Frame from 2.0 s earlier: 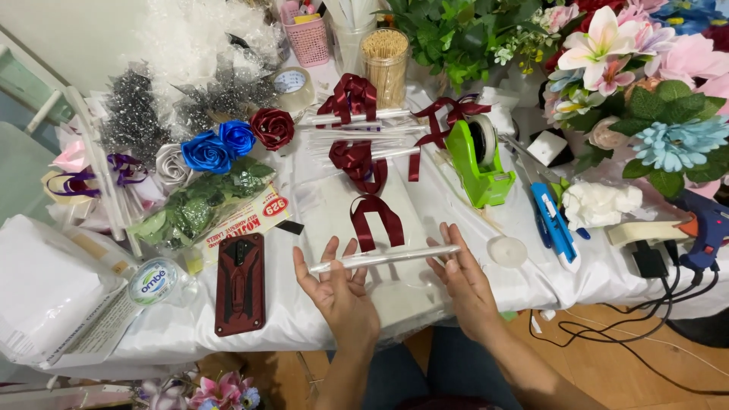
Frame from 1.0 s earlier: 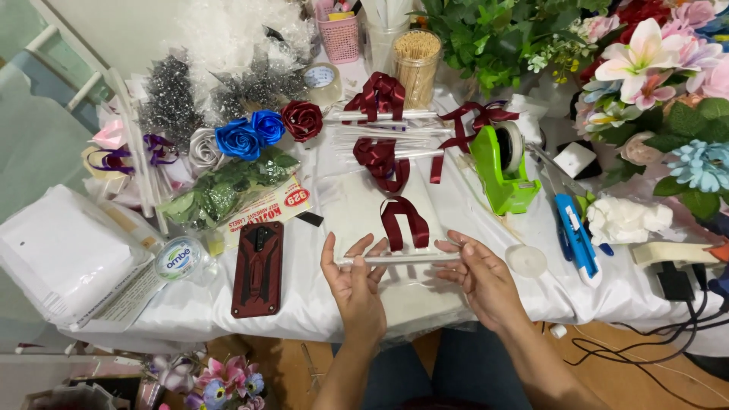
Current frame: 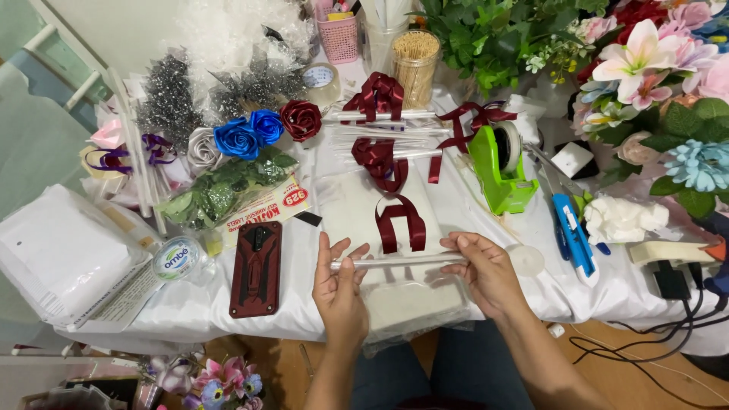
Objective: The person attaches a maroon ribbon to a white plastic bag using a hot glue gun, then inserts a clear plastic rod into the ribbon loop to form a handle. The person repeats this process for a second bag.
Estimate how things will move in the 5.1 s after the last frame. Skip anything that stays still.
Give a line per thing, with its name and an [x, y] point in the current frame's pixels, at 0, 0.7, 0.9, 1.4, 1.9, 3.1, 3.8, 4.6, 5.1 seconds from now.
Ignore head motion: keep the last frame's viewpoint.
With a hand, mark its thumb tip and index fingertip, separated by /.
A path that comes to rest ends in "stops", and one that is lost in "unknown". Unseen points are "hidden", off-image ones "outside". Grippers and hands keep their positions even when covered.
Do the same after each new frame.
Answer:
rolled clear plastic rod with maroon ribbon loop: [401, 260] [414, 260] [412, 263] [401, 261] [402, 261] [403, 253] [412, 262] [456, 296] [469, 285]
left hand: [346, 261]/[323, 235] [356, 258]/[320, 233] [360, 261]/[322, 234] [362, 258]/[354, 248] [353, 257]/[340, 241] [344, 253]/[340, 252] [366, 287]/[359, 284] [470, 259]/[474, 278] [466, 255]/[463, 264]
right hand: [461, 241]/[449, 237] [473, 263]/[467, 254] [471, 261]/[465, 255] [455, 270]/[450, 263] [459, 269]/[456, 262] [466, 249]/[459, 239] [467, 237]/[460, 233] [493, 240]/[482, 235] [483, 231]/[480, 232]

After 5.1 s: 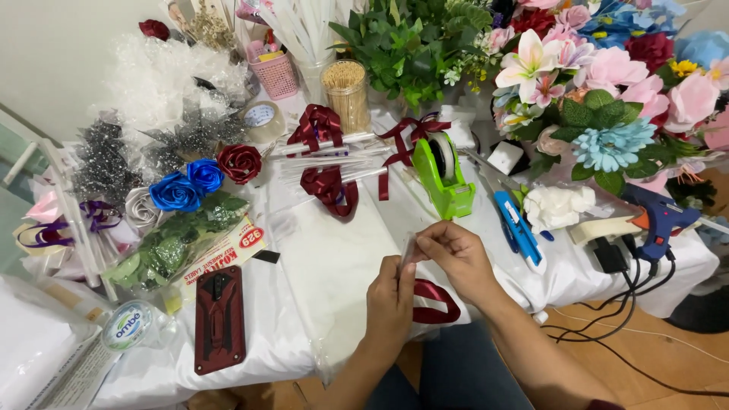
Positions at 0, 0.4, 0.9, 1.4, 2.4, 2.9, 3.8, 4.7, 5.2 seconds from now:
rolled clear plastic rod with maroon ribbon loop: [417, 296] [422, 299] [429, 303] [420, 303] [403, 290] [402, 292] [401, 291] [402, 296] [404, 313]
left hand: [410, 267]/[411, 276] [415, 271]/[416, 282] [426, 275]/[420, 286] [412, 266]/[415, 282] [389, 254]/[402, 267] [390, 254]/[402, 268] [394, 253]/[404, 269] [391, 256]/[403, 276] [396, 272]/[412, 293]
right hand: [420, 242]/[418, 243] [427, 251]/[416, 237] [429, 257]/[423, 244] [474, 178]/[472, 177] [469, 194]/[471, 198] [470, 201]/[471, 202] [390, 244]/[392, 246] [392, 244]/[395, 242] [403, 254]/[399, 252]

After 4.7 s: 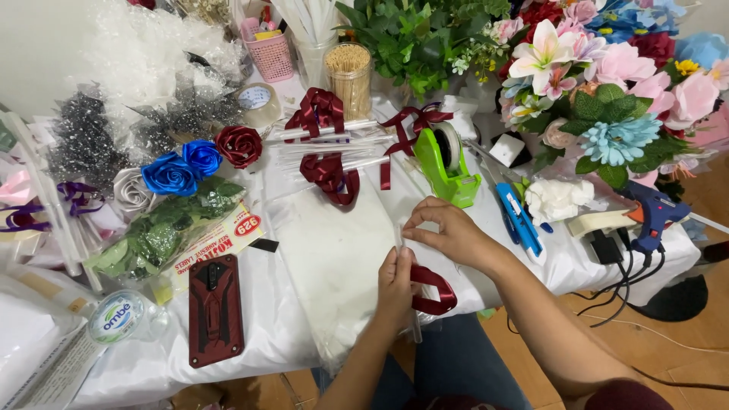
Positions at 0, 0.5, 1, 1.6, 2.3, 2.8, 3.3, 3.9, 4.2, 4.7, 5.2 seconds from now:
rolled clear plastic rod with maroon ribbon loop: [415, 286] [418, 303] [387, 263] [354, 252] [370, 240] [371, 241] [386, 229] [367, 208] [378, 206] stops
left hand: [403, 245]/[414, 265] [410, 262]/[428, 282] [355, 238]/[374, 251] [315, 245]/[340, 253] [401, 239]/[404, 237] [399, 239]/[400, 242] [438, 250]/[439, 248] [416, 250]/[421, 251] [417, 252]/[419, 251] stops
right hand: [406, 233]/[407, 231] [416, 243]/[412, 242] [436, 237]/[428, 226] [415, 270]/[413, 262] [438, 250]/[431, 243] [437, 246]/[434, 248] [446, 254]/[444, 250] [478, 210]/[473, 200] [470, 172]/[470, 177] [473, 166]/[479, 176] [475, 187]/[476, 191]

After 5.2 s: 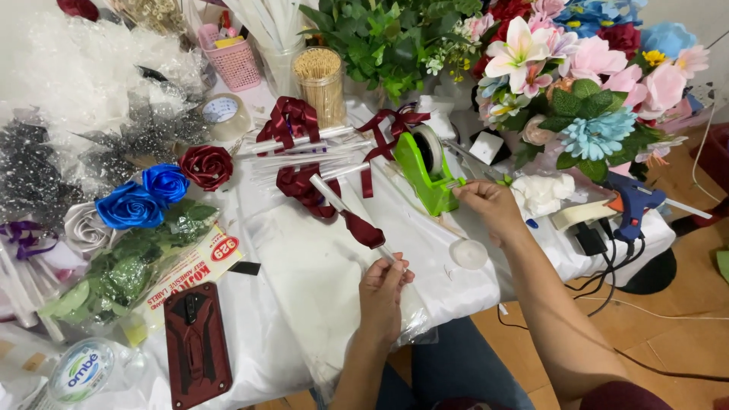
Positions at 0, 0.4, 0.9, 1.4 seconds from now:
right hand: [457, 191]/[458, 195] [461, 201]/[462, 199] [416, 253]/[389, 251] [420, 253]/[394, 253]

